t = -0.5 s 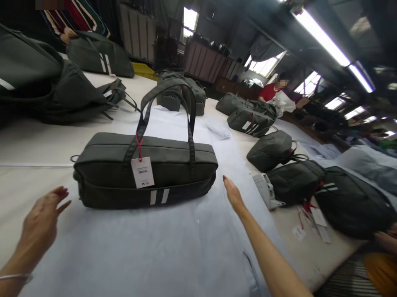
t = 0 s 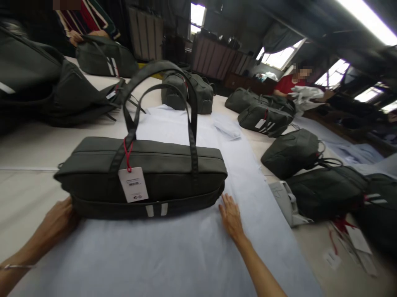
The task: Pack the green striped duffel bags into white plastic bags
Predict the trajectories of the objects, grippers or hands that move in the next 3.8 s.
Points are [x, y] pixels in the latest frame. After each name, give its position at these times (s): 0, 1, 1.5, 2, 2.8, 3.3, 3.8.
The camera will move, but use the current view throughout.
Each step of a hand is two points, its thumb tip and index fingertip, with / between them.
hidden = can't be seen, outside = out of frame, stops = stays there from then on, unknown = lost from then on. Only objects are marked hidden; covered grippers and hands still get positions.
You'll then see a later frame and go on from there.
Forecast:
green striped duffel bag: [143, 180] [175, 181] [166, 169] [173, 198] [170, 222] [173, 220] [175, 212]
left hand: [83, 204]/[82, 201] [85, 187]/[102, 184] unknown
right hand: [224, 204]/[226, 194] [225, 186]/[223, 180] [235, 186]/[224, 179] [245, 216]/[233, 202] [197, 139]/[199, 125] [182, 196]/[182, 175] [190, 189]/[201, 198]

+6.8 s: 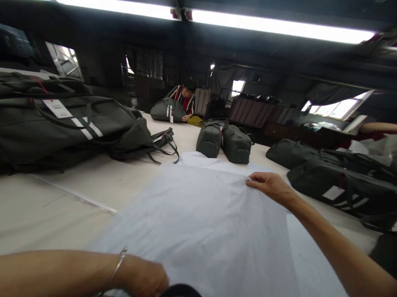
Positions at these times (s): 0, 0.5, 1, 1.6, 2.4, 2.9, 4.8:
green striped duffel bag: [181, 292] [181, 292] [181, 292] [181, 292] [181, 292] outside outside
white translucent wrapping sheet: [202, 227] [193, 260] outside hidden outside hidden hidden
left hand: outside [170, 173]/[172, 172] unknown

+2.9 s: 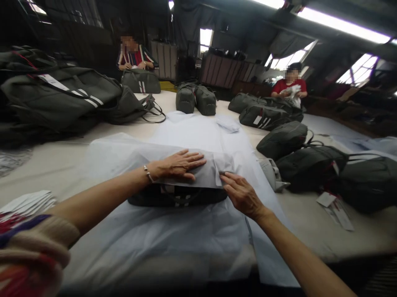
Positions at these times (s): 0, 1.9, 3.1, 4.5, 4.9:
green striped duffel bag: [179, 194] [174, 194] [152, 169] [152, 169] [165, 170]
white translucent wrapping sheet: [171, 165] [150, 174] [154, 184] [146, 169] [150, 166]
left hand: [197, 178]/[208, 161] [191, 182]/[208, 177] [80, 228]/[87, 207] [164, 150]/[166, 147] [214, 142]/[208, 140]
right hand: [229, 187]/[221, 188] outside [221, 152]/[223, 150] [219, 150]/[218, 147] [218, 145]/[217, 144]

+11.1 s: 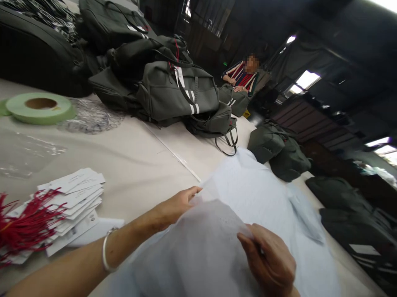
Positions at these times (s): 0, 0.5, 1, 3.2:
green striped duffel bag: [198, 264] [198, 264] outside outside
white translucent wrapping sheet: [198, 252] [213, 280] outside outside
left hand: [206, 204]/[208, 199] [176, 209]/[174, 201] outside/[248, 273] [250, 252]/[239, 251]
right hand: [243, 233]/[241, 228] [218, 215]/[220, 223] [300, 261]/[279, 234] outside

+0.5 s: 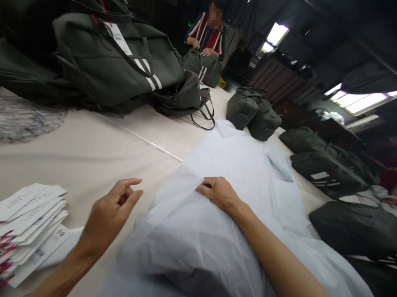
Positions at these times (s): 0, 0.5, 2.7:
green striped duffel bag: [208, 252] [241, 263] [257, 255]
white translucent wrapping sheet: [205, 239] [243, 255] [277, 270]
left hand: [148, 197]/[147, 189] [231, 258]/[229, 226] [228, 211]/[220, 212]
right hand: [199, 187]/[202, 194] [266, 206]/[250, 188] outside/[380, 284]

